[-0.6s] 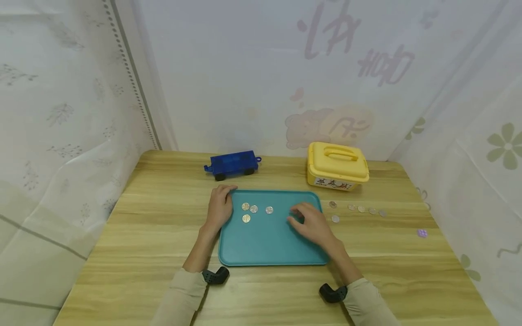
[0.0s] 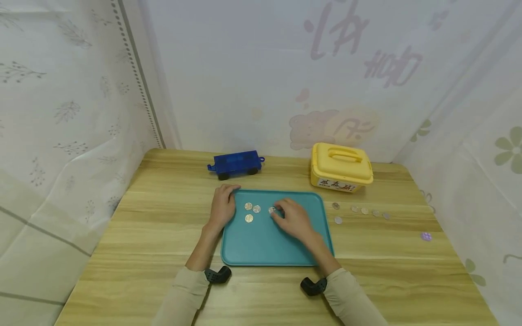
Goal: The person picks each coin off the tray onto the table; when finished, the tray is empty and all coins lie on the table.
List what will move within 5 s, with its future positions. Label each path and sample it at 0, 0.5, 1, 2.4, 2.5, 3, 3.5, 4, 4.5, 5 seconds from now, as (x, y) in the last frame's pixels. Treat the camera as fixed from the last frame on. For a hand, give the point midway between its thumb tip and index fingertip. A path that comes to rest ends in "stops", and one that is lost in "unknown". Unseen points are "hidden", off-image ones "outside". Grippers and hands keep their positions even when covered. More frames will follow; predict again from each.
silver coin: (272, 210) (272, 211) (274, 211) (351, 222) stops
right hand: (267, 212) (265, 212) (267, 210) (348, 221) (348, 221) (347, 223) (346, 216) (301, 212) (254, 209) (250, 210)

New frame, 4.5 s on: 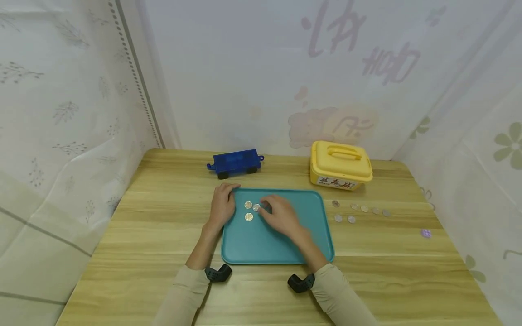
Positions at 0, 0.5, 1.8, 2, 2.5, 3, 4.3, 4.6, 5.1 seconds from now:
silver coin: (256, 207) (257, 207) (325, 210) (339, 213) (364, 219) stops
right hand: (254, 208) (249, 209) (319, 208) (335, 211) (359, 218) (361, 220) (307, 208) (272, 211) (242, 217)

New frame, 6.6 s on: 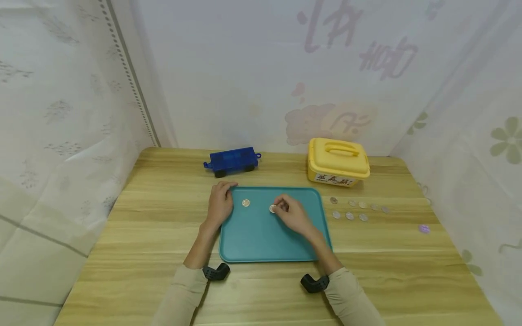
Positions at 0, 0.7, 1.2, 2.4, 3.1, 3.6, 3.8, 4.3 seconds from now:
gold coin: (272, 208) (345, 209) (375, 219) hidden (374, 220) stops
gold coin: (245, 203) (245, 203) (245, 203) (245, 203) (245, 203) (245, 203) (246, 204) (259, 207)
right hand: (267, 208) (343, 208) (374, 218) (348, 205) (267, 205) (238, 205) (239, 205) (250, 206)

